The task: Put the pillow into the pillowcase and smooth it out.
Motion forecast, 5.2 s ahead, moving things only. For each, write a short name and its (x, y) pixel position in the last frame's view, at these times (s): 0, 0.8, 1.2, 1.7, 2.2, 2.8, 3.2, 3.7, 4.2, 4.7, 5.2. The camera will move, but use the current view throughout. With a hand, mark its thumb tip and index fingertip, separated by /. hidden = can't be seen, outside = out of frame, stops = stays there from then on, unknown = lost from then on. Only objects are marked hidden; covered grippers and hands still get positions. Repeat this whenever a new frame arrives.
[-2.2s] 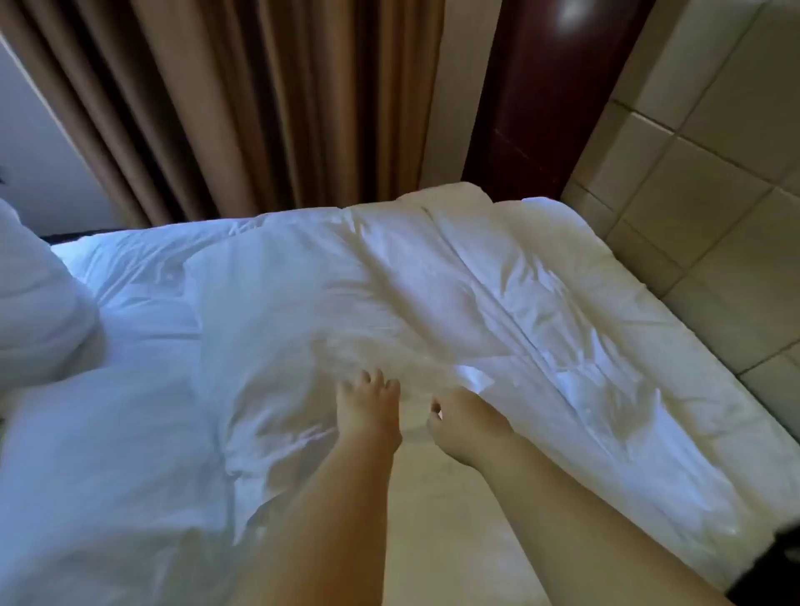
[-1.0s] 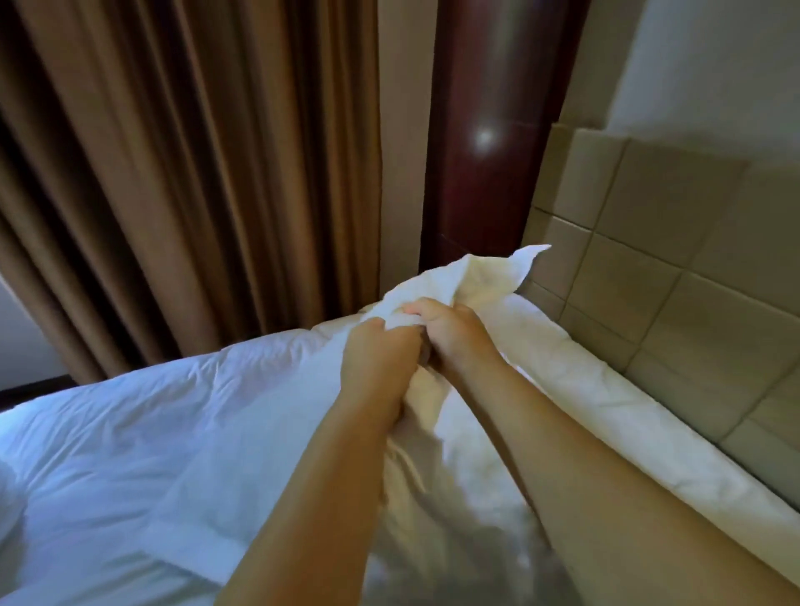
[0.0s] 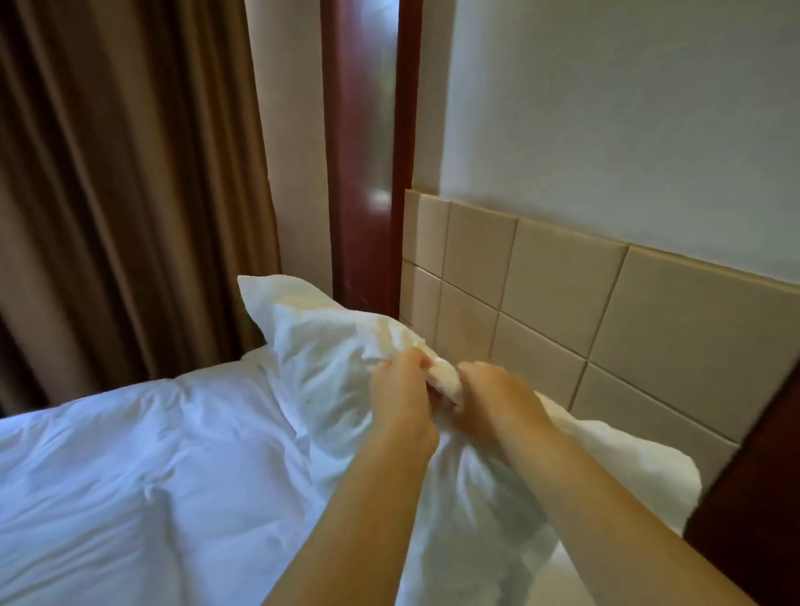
white pillow: (450, 481) (406, 457) (413, 389) (416, 292) (391, 296) (406, 329) (437, 329) (422, 335) stops
left hand: (426, 370)/(429, 361) (362, 393)/(364, 382) (401, 324)/(402, 319) (419, 197)/(418, 194) (400, 213)/(402, 202) (409, 239)/(411, 227) (459, 269)/(463, 254) (446, 272)/(452, 258) (364, 346)/(363, 334) (230, 534)/(236, 507) outside
right hand: (448, 393)/(450, 387) (420, 394)/(433, 378) (445, 318)/(448, 327) (448, 202)/(443, 207) (421, 217)/(418, 219) (455, 262)/(454, 263) (477, 255)/(474, 256) (455, 256)/(452, 256) (369, 334)/(367, 338) (270, 521)/(262, 522) outside

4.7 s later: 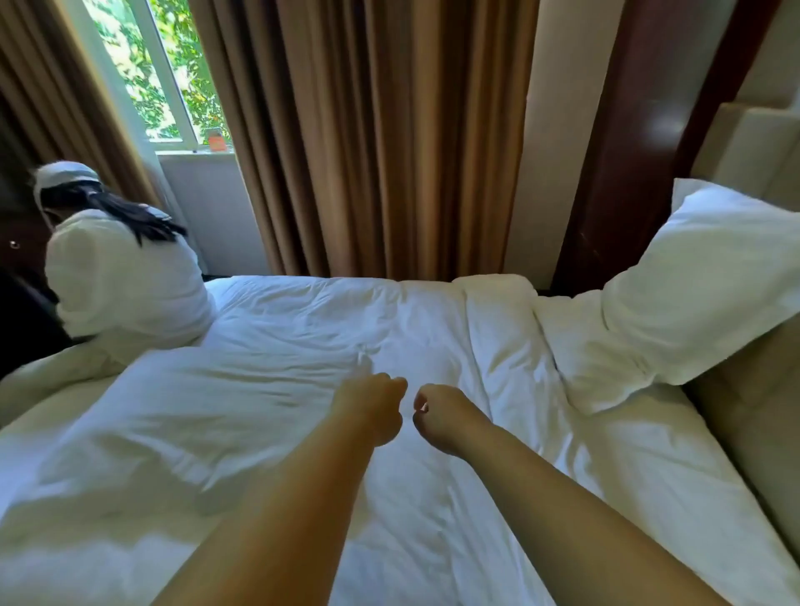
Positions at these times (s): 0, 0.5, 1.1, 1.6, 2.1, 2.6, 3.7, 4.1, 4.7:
white pillow: (200, 431) (200, 431) (200, 431) (200, 431) (212, 406) (201, 359) (246, 381) (352, 462) (710, 368)
left hand: (388, 403)/(400, 386) (204, 492)/(224, 461) (297, 407)/(310, 399) (307, 404)/(329, 397) (287, 367)/(311, 363) (210, 263)/(211, 257) (236, 299)/(261, 284) (334, 368)/(366, 355) outside
right hand: (421, 411)/(416, 409) (264, 479)/(266, 483) (339, 413)/(336, 419) (338, 408)/(353, 426) (273, 385)/(279, 387) (187, 272)/(185, 275) (226, 330)/(272, 352) (358, 385)/(374, 429) outside

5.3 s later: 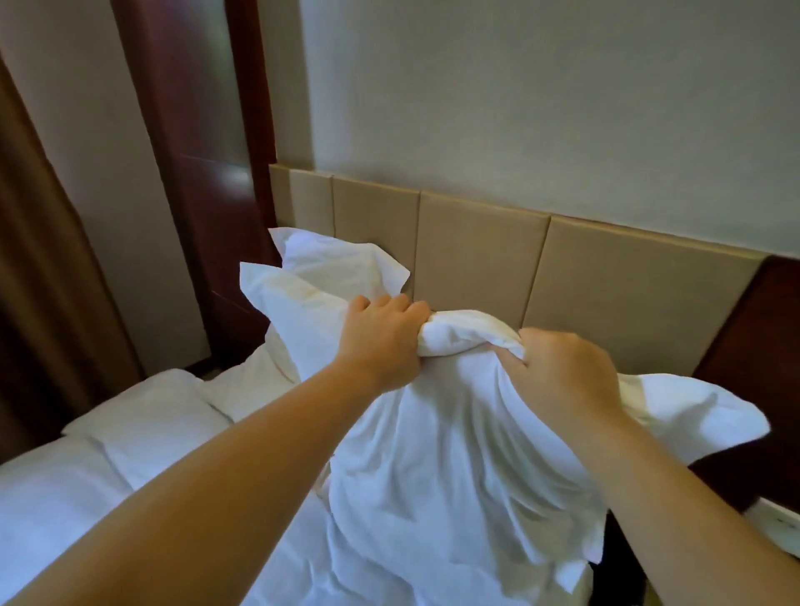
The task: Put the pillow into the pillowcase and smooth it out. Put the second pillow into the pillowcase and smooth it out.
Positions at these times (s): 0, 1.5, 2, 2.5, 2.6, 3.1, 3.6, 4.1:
white pillow: (462, 456) (499, 417) (494, 389) (508, 375) (505, 377) (491, 398) stops
left hand: (412, 343)/(421, 320) (488, 348)/(488, 330) (475, 291)/(483, 281) (496, 290)/(501, 277) (494, 294)/(499, 280) (492, 293)/(496, 283) (409, 413)/(414, 404) (349, 482)/(359, 454)
right hand: (501, 335)/(526, 358) (513, 343)/(532, 353) (545, 302)/(544, 305) (565, 305)/(553, 312) (561, 303)/(552, 312) (519, 341)/(528, 327) (449, 419)/(445, 419) (409, 494)/(404, 492)

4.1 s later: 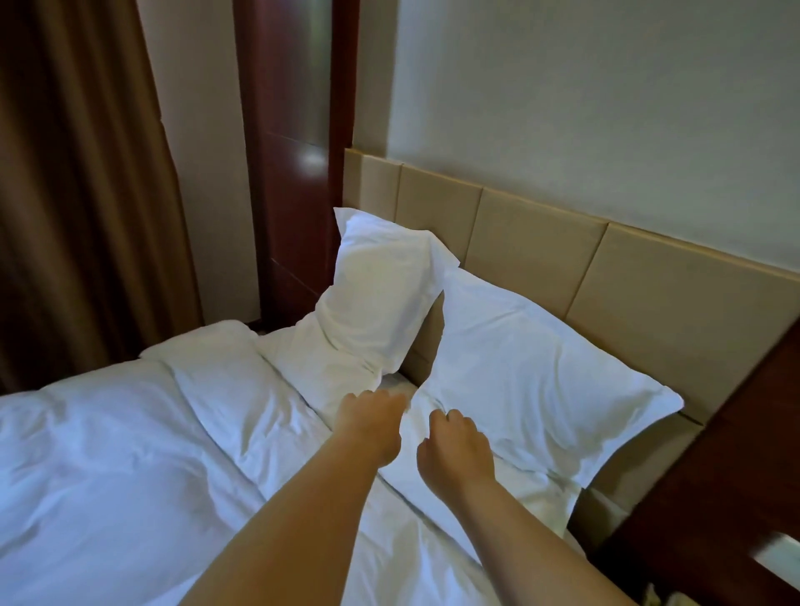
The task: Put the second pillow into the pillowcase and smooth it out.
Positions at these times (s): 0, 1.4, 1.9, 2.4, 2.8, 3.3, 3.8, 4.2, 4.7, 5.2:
white pillow: (525, 400) (484, 419) (473, 427) (473, 425) (506, 427) (506, 427) (506, 427) (493, 440) (511, 442) (565, 384)
left hand: (390, 414)/(400, 395) (349, 435)/(346, 431) (341, 431)/(333, 426) (344, 439)/(343, 433) (338, 437)/(333, 431) (426, 508)/(426, 504) (498, 585)/(505, 564) (513, 572)/(516, 556) (496, 589)/(503, 579) (599, 402)/(602, 381)
right hand: (440, 434)/(436, 431) (377, 424)/(373, 423) (358, 426)/(357, 431) (362, 429)/(362, 434) (366, 433)/(358, 436) (484, 537)/(478, 536) outside/(525, 598) (526, 582)/(523, 571) (510, 601)/(504, 592) (612, 392)/(604, 387)

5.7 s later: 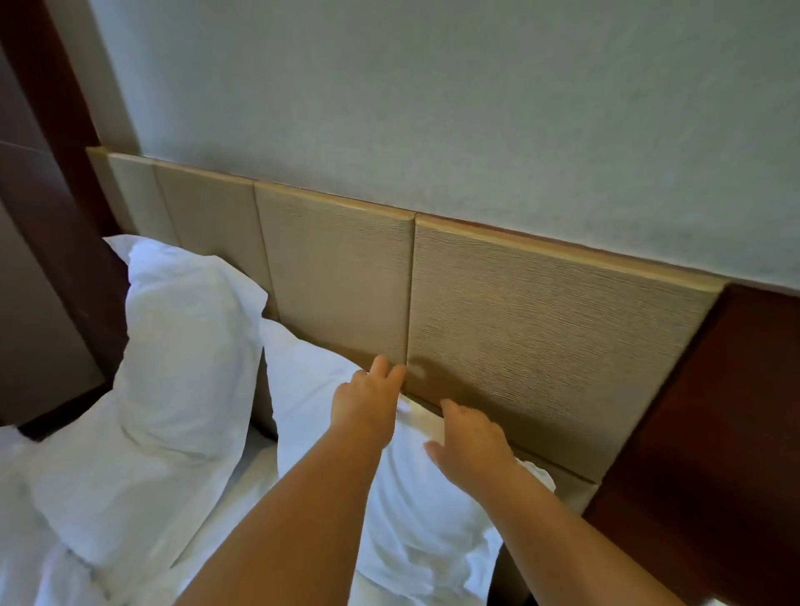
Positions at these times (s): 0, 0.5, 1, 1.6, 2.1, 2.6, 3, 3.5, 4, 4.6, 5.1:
white pillow: (400, 494) (374, 459) (357, 445) outside hidden hidden hidden hidden hidden hidden hidden
left hand: (381, 422)/(398, 370) (392, 360)/(399, 334) (416, 390)/(427, 359) outside unknown
right hand: (425, 435)/(440, 402) (436, 389)/(436, 397) (475, 411)/(468, 403) outside unknown

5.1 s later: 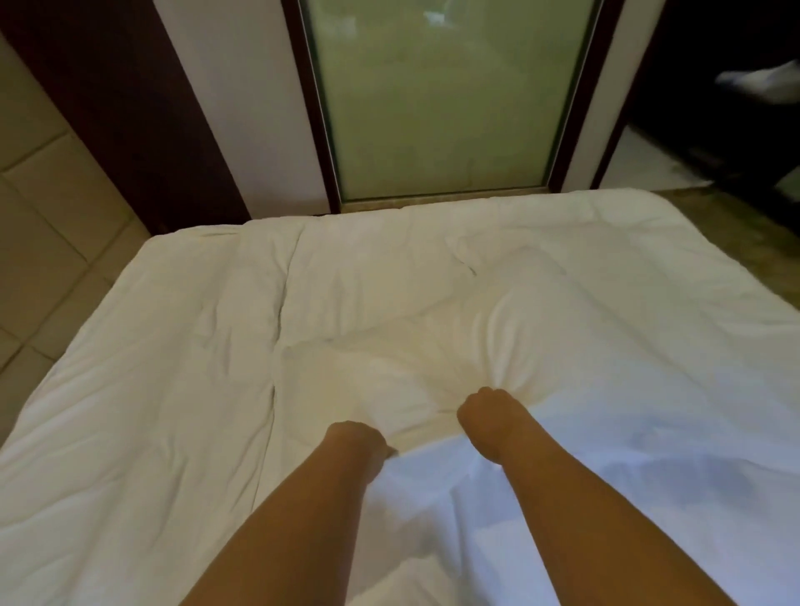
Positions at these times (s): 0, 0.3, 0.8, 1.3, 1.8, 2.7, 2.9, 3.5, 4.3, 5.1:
white pillow: (481, 387) (476, 497) (480, 492) (474, 467) (476, 435) (485, 450) (464, 432) (121, 353) (67, 385) (171, 362)
left hand: (371, 461)/(391, 442) (320, 594)/(336, 560) (320, 569)/(349, 548) (462, 406)/(455, 403) (544, 352)/(549, 338) (526, 363)/(520, 368) (465, 348)/(468, 348) outside outside outside/(8, 308)
right hand: (481, 413)/(471, 412) (468, 559)/(457, 552) (481, 548)/(463, 536) (471, 408)/(467, 411) (552, 356)/(555, 349) (526, 368)/(534, 381) (477, 344)/(499, 355) outside outside (50, 336)/(119, 298)

